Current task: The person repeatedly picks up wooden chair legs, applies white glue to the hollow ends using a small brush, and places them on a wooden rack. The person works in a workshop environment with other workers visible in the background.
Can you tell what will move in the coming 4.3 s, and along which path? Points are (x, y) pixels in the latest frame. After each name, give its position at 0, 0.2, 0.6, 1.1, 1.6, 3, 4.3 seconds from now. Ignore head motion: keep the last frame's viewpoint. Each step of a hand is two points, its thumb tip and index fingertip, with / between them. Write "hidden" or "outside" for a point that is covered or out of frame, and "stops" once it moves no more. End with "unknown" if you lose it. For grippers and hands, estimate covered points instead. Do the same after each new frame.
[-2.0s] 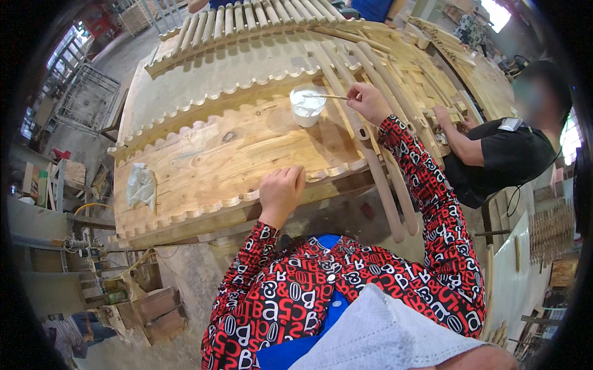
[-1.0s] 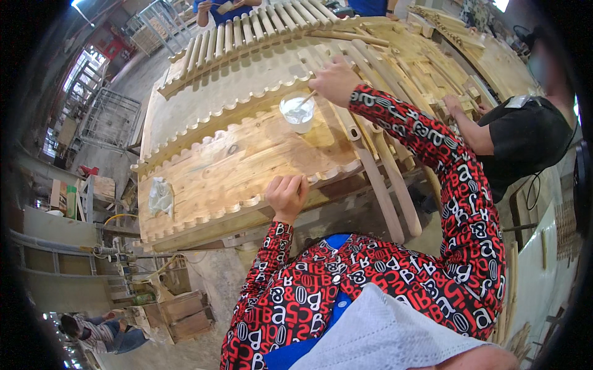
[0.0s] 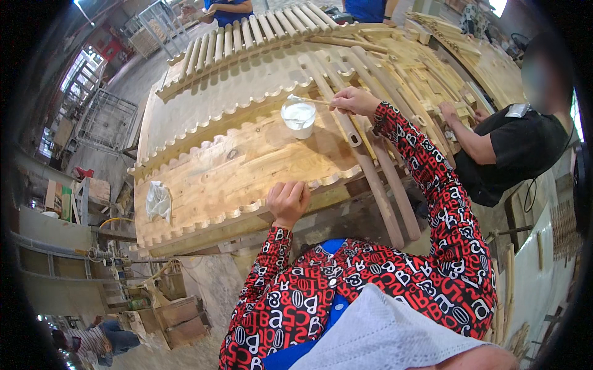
thin wooden glue brush: (312, 101) (311, 100) (350, 95) (418, 122) (415, 115) (412, 114) (309, 99)
left hand: (304, 184)/(302, 186) (302, 184)/(301, 186) (299, 183)/(299, 183) (291, 179)/(291, 181) (284, 178)/(283, 182) (285, 179)/(284, 184) (295, 178)/(290, 185)
right hand: (330, 105)/(331, 112) (328, 103)/(330, 106) (372, 104)/(369, 108) (432, 126)/(432, 127) (427, 120)/(429, 118) (418, 97)/(418, 100) (326, 103)/(330, 99)

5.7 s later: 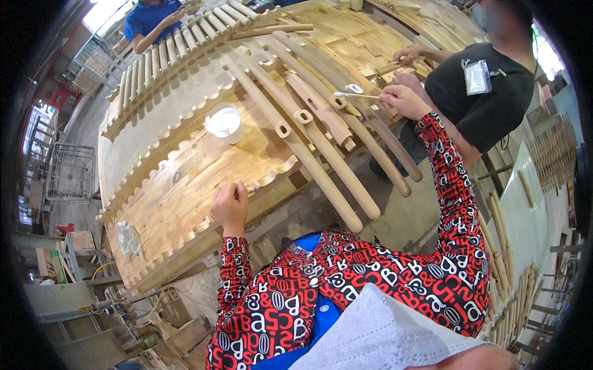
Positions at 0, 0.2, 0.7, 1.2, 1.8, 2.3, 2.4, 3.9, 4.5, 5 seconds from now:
thin wooden glue brush: (359, 95) (354, 100) (350, 99) (343, 95) (349, 99) hidden hidden (241, 102) (234, 105) (304, 96)
right hand: (378, 97)/(379, 99) (376, 102)/(379, 100) (370, 97)/(366, 93) (365, 95)/(361, 90) (369, 98)/(365, 94) (335, 91)/(336, 90) (334, 90)/(335, 89) (263, 104)/(268, 108) (254, 106)/(260, 103) (326, 101)/(329, 103)

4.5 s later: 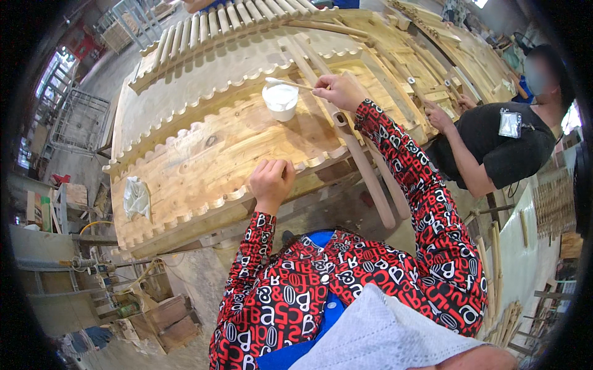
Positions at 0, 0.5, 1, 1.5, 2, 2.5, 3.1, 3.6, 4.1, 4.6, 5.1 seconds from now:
thin wooden glue brush: (292, 84) (361, 95) (367, 109) (363, 110) (359, 114) (363, 110) (350, 109) (360, 106) (289, 89) (297, 85) (292, 91)
left hand: (289, 161)/(285, 169) (285, 160)/(282, 167) (278, 160)/(275, 167) (272, 159)/(269, 166) (270, 159)/(268, 166) (272, 159)/(270, 167) (276, 160)/(273, 167) (277, 161)/(274, 169) stops
right hand: (313, 91)/(317, 90) (381, 105)/(381, 108) (384, 113)/(383, 109) (381, 112)/(379, 109) (378, 113)/(377, 111) (384, 111)/(384, 109) (354, 97)/(358, 98) (371, 92)/(373, 92) (299, 77)/(304, 75) (317, 88)/(318, 90) (312, 94)/(315, 103)

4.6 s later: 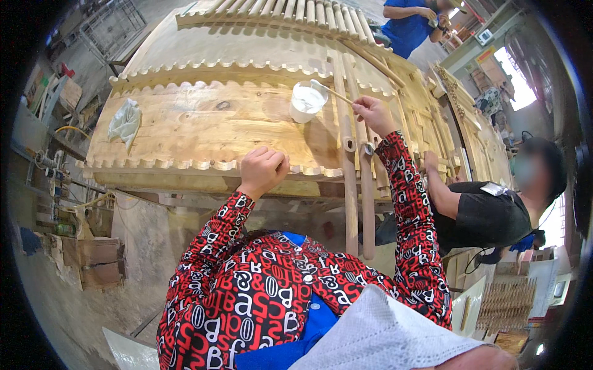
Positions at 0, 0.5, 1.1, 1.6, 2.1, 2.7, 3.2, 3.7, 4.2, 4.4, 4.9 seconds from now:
thin wooden glue brush: (335, 93) (331, 97) (373, 158) (376, 151) (371, 144) (368, 148) (370, 143) (371, 145) (372, 149) (373, 150) (306, 112)
left hand: (286, 157)/(279, 163) (286, 156)/(280, 162) (291, 157)/(283, 162) (289, 158)/(281, 163) (283, 155)/(277, 161) (280, 154)/(275, 159) (280, 153)/(275, 160) (284, 154)/(276, 159) (289, 159)/(283, 162) (289, 163)/(283, 164) (280, 170)/(280, 165)
right hand: (351, 106)/(351, 107) (345, 109)/(343, 117) (382, 177)/(380, 173) (385, 164)/(385, 161) (384, 155)/(384, 152) (385, 157)/(384, 152) (383, 153)/(383, 150) (365, 131)/(368, 133) (373, 147)/(375, 148) (382, 164)/(383, 161) (317, 149)/(319, 137)

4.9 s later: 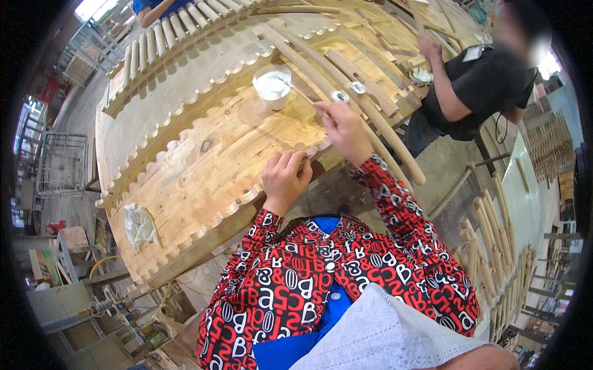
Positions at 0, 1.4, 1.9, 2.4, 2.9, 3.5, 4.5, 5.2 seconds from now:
thin wooden glue brush: (298, 92) hidden hidden hidden hidden (256, 65) stops
bunch of curved wooden chair legs: hidden (479, 209) (479, 209) (477, 172) (484, 161) (408, 62) (302, 22) (301, 2)
short wooden crosspiece: hidden (491, 228) (491, 228) (488, 189) (493, 184) (453, 104) outside (312, 8)
left hand: (307, 160)/(305, 156) (394, 207)/(405, 203) (432, 191)/(437, 187) (437, 199)/(439, 194) (458, 192)/(456, 182) (442, 123)/(423, 101) (357, 43)/(346, 38) (312, 19)/(312, 22)
right hand: (328, 118)/(322, 105) (443, 204)/(444, 196) (483, 219)/(490, 203) (478, 213)/(484, 193) (480, 208)/(492, 191) (433, 152)/(440, 119) (366, 37)/(358, 15) (357, 37)/(346, 47)

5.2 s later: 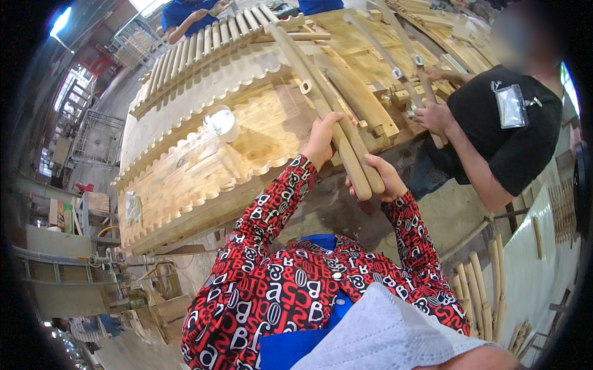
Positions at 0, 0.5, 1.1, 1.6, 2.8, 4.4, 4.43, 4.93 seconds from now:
bunch of curved wooden chair legs: (315, 92) (323, 94) (338, 97) (231, 126) stops
bunch of curved wooden chair legs: (440, 354) (440, 354) (440, 354) (440, 354) (387, 168) (239, 162) stops
left hand: (338, 113)/(345, 115) (340, 108)/(334, 122) (345, 124)/(337, 132) (305, 154)/(298, 153) (348, 219)/(355, 186) (215, 157)/(220, 158) stops
right hand: (362, 159)/(347, 163) (367, 166)/(372, 141) (365, 162)/(372, 139) (505, 236)/(514, 218) (307, 164)/(326, 128) (246, 183)/(243, 164) (246, 184)/(243, 165) (242, 178)/(243, 161)

